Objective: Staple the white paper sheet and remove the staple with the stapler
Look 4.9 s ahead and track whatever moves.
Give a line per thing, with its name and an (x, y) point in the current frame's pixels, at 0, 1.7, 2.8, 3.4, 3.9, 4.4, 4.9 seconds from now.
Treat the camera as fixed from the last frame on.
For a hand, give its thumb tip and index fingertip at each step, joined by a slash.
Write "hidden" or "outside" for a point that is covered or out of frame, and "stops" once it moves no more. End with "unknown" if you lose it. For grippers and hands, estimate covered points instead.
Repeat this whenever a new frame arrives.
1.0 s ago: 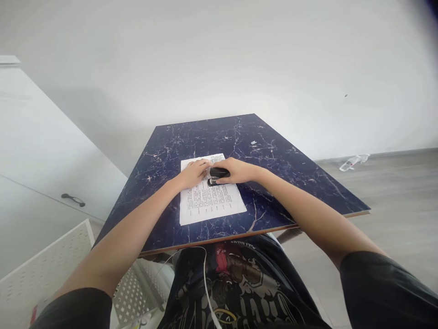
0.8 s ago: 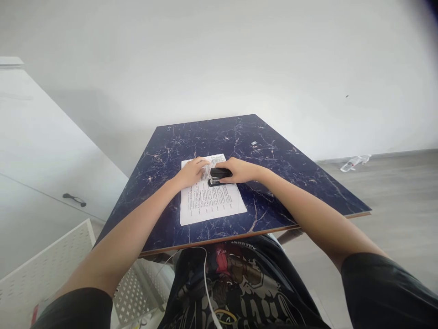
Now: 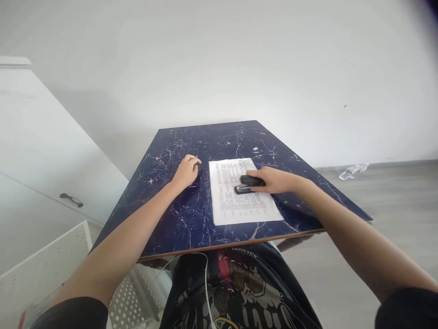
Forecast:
white printed paper sheet: (241, 193) (172, 201) (204, 193) (218, 193) stops
black and orange stapler: (251, 185) (184, 188) (218, 185) (230, 183) (230, 183) (229, 180) (227, 160)
left hand: (195, 166)/(202, 164) (142, 161)/(142, 158) (144, 162)/(147, 157) (191, 156)/(196, 156) (193, 154)/(202, 161) (196, 155)/(202, 161) (203, 153)/(211, 160)
right hand: (251, 189)/(251, 185) (170, 170)/(175, 155) (198, 178)/(190, 168) (226, 144)/(217, 155) (230, 152)/(220, 165) (231, 187)/(231, 183) (233, 162)/(219, 160)

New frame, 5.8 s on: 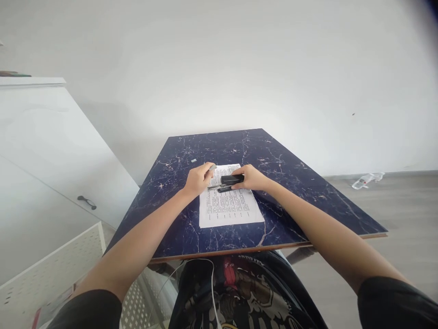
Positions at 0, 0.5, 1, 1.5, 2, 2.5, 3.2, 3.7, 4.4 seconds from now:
strip of staples: (194, 161) (194, 161) (194, 161) (194, 161) (195, 160) (195, 161) (195, 163) (212, 172) (216, 179)
strip of staples: (213, 168) (224, 176) (253, 168) (255, 161) (254, 161) (254, 161) (254, 160) hidden hidden
left hand: (214, 170)/(217, 169) (222, 180)/(223, 181) (198, 164)/(198, 170) (193, 169)/(195, 165) (193, 169)/(197, 163) (192, 165)/(194, 160) (197, 163)/(199, 161) (217, 177)/(216, 172) (218, 185)/(218, 180)
right hand: (232, 188)/(231, 184) (228, 180)/(224, 178) (255, 165)/(257, 166) (260, 163)/(257, 162) (258, 164)/(255, 165) (259, 165)/(254, 165) (257, 163)/(254, 165) (234, 189)/(227, 183) (233, 182)/(230, 178)

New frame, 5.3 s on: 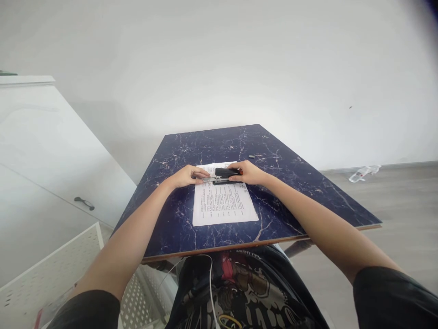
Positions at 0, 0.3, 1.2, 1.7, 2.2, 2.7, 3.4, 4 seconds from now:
white printed paper sheet: (222, 195) (222, 195) (222, 195) (227, 197) (260, 197) (266, 197) (266, 197) (263, 200)
black and orange stapler: (228, 175) (228, 175) (222, 178) (230, 180) (263, 178) (269, 178) stops
left hand: (204, 183)/(210, 175) (210, 181)/(214, 174) (188, 163)/(185, 158) (189, 166)/(185, 162) stops
right hand: (230, 179)/(227, 174) (229, 179)/(225, 174) (217, 182)/(212, 169) (226, 183)/(218, 170) (260, 182)/(252, 169) (265, 183)/(258, 169) (275, 154)/(264, 158) (251, 176)/(243, 162)

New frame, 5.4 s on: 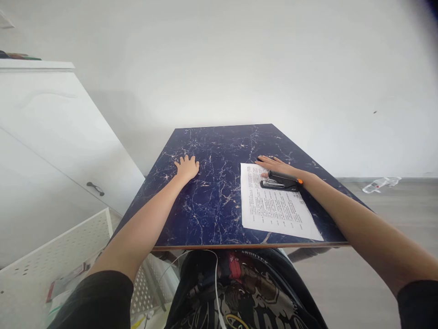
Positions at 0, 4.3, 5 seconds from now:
black smartphone: hidden (74, 233) (118, 223)
left hand: (197, 161)/(194, 157) (30, 247)/(76, 214) (93, 230)/(115, 213)

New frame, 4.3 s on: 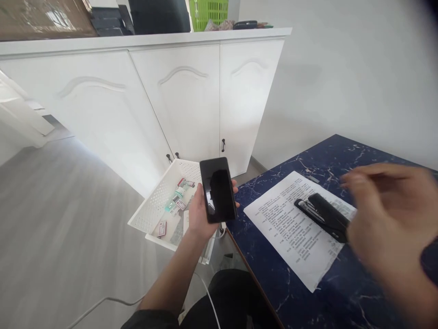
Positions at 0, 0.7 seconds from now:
black smartphone: (218, 190) (241, 210)
left hand: (203, 181)/(224, 176) (228, 201)/(241, 195)

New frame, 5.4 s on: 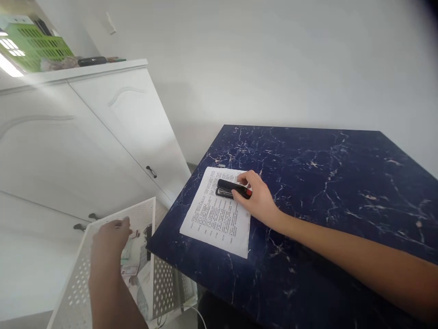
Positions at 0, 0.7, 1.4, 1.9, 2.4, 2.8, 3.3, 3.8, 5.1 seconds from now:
white printed paper sheet: (220, 209) (242, 221) (256, 216) (254, 223) (252, 222) (253, 224) (254, 222) (255, 225) (256, 227)
black and orange stapler: (233, 190) (255, 203) (271, 203) (271, 203) (264, 202) (264, 201) (325, 200) (322, 207) (324, 211)
right hand: (234, 194)/(235, 189) (260, 212)/(253, 195) (275, 209)/(273, 200) (272, 211)/(268, 195) (259, 207)/(256, 191) (259, 201)/(257, 193) (322, 200)/(314, 186) (317, 205)/(308, 191) (316, 197)/(331, 216)

